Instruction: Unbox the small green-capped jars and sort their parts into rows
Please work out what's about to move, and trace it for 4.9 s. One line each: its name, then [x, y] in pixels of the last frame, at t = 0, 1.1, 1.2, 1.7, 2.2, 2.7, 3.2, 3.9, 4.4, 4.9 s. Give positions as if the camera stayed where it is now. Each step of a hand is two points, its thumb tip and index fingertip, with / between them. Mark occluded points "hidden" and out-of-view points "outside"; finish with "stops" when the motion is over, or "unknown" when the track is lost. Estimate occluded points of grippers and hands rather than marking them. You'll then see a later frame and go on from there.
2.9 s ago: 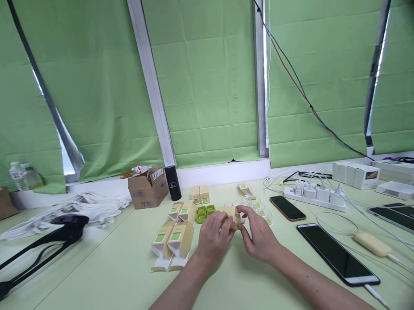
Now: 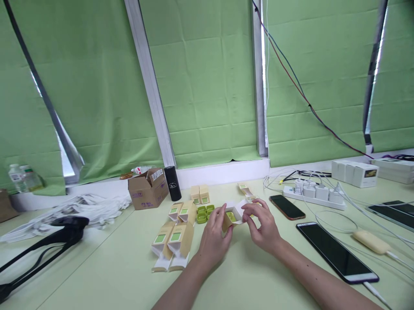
small beige carton with green label: [230, 218] [230, 216] [230, 216] [226, 212] [230, 213] [219, 209] [217, 209] [214, 208] [217, 210] [218, 212]
green jar cap: [231, 217] [238, 214] [239, 214] [247, 214] [237, 239] [243, 230] [243, 243] [236, 230] stops
clear jar with yellow label: hidden hidden hidden [241, 219] [238, 247] [238, 246] [238, 245] stops
left hand: [228, 226]/[227, 204] [227, 225]/[231, 206] [227, 225]/[231, 206] [222, 220]/[225, 202] [226, 225]/[234, 209] [214, 217]/[216, 201] [215, 216]/[214, 200] [211, 209]/[206, 198] stops
right hand: [248, 217]/[241, 212] [244, 210]/[244, 214] [245, 208]/[245, 212] [249, 206]/[250, 211] [231, 225]/[238, 230] [240, 221]/[243, 226] [243, 234]/[241, 237] [234, 222]/[233, 227] [237, 221]/[234, 224] [224, 215]/[221, 212]

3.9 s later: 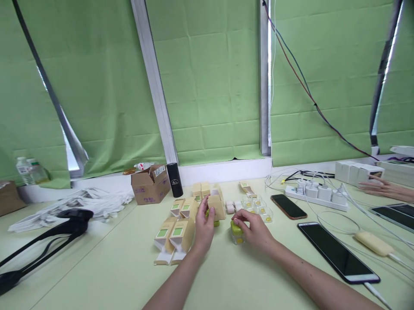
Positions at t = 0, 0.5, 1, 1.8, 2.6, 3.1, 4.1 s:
small beige carton with green label: [216, 205] [218, 207] [219, 208] [226, 199] stops
left hand: [213, 206]/[208, 195] [211, 207]/[208, 197] [213, 209]/[210, 197] [221, 213]/[216, 198] [222, 215]/[215, 199] [224, 214]/[218, 203] [221, 212]/[217, 199]
right hand: [236, 219]/[234, 224] [238, 218]/[235, 221] [225, 212]/[223, 209] [228, 203]/[226, 202] [226, 205]/[226, 203] [230, 202]/[228, 204] [230, 201]/[226, 200]

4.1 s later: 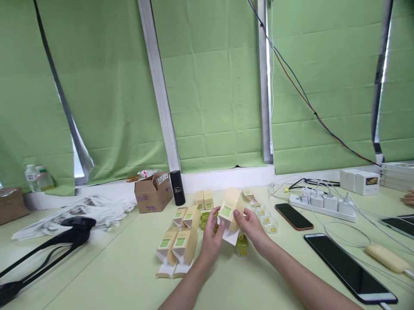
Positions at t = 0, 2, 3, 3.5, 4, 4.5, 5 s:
small beige carton with green label: [229, 208] [213, 206] [232, 198] [234, 196] [236, 195] stops
left hand: [225, 221]/[220, 208] [216, 212]/[213, 222] [218, 216]/[219, 217] [219, 217]/[220, 218] [220, 218]/[221, 218] [235, 248]/[238, 228] [238, 250]/[237, 235]
right hand: [234, 210]/[230, 209] [227, 218]/[229, 216] [238, 197]/[234, 195] [233, 202]/[232, 199] [233, 202]/[234, 204] [243, 207]/[239, 206] [244, 249]/[236, 232]

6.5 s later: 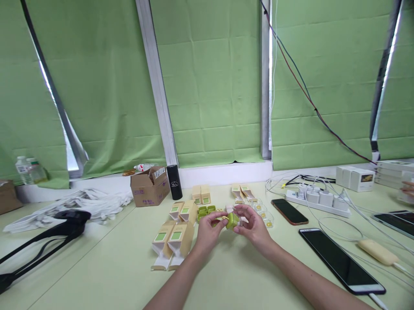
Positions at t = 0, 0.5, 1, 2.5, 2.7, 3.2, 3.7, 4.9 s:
green jar cap: [230, 220] [224, 217] [213, 211] [213, 213] [213, 213] [221, 221] [232, 212] [227, 220]
clear jar with yellow label: [238, 221] [236, 219] [235, 215] [255, 222] [255, 222] stops
small white inner container: hidden [230, 219] [219, 212] [220, 214] [221, 214] [227, 222] [239, 214] [233, 220]
left hand: [230, 219]/[228, 215] [223, 213]/[219, 217] [212, 207]/[210, 212] [213, 210]/[210, 214] [214, 212]/[211, 216] [221, 218]/[217, 223] [217, 209]/[219, 222] [231, 223]/[232, 213]
right hand: [233, 229]/[237, 210] [232, 226]/[236, 208] [237, 224]/[238, 206] [265, 220]/[257, 220] [254, 213]/[248, 212] [236, 226]/[225, 217] [238, 213]/[235, 211] [236, 225]/[231, 216]

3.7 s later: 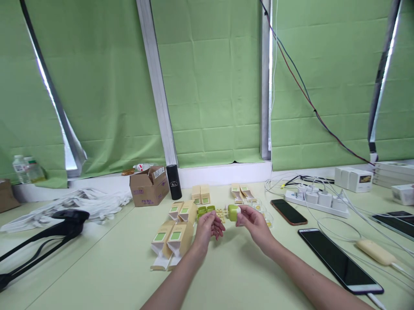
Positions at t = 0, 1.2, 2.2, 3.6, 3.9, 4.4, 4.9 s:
green jar cap: [232, 213] [227, 220] [226, 220] [229, 220] [229, 219] [225, 216] [222, 213]
small white inner container: [239, 214] [233, 220] [232, 220] [235, 215] [236, 214] [247, 205] [244, 208]
left hand: [217, 210]/[218, 222] [230, 223]/[231, 213] [228, 222]/[232, 214] [231, 223]/[229, 212] [230, 223]/[228, 213] [225, 219]/[222, 210] [221, 215]/[218, 207]
right hand: [238, 214]/[235, 211] [236, 226]/[231, 217] [236, 225]/[228, 215] [236, 218]/[232, 212] [238, 215]/[235, 209] [251, 203]/[247, 205] [242, 212]/[243, 203]

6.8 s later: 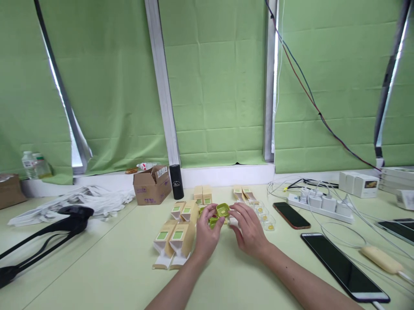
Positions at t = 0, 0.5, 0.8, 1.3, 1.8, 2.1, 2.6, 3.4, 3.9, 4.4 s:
green jar cap: [223, 210] [226, 212] [228, 217] [230, 216] [231, 216] stops
left hand: [224, 216]/[217, 206] [224, 213]/[223, 216] [222, 212]/[225, 225] [225, 215]/[229, 230] [225, 218]/[226, 214] [225, 218]/[227, 214] [224, 218]/[227, 218] [225, 222]/[224, 209] [227, 223]/[228, 211] [229, 225]/[232, 212]

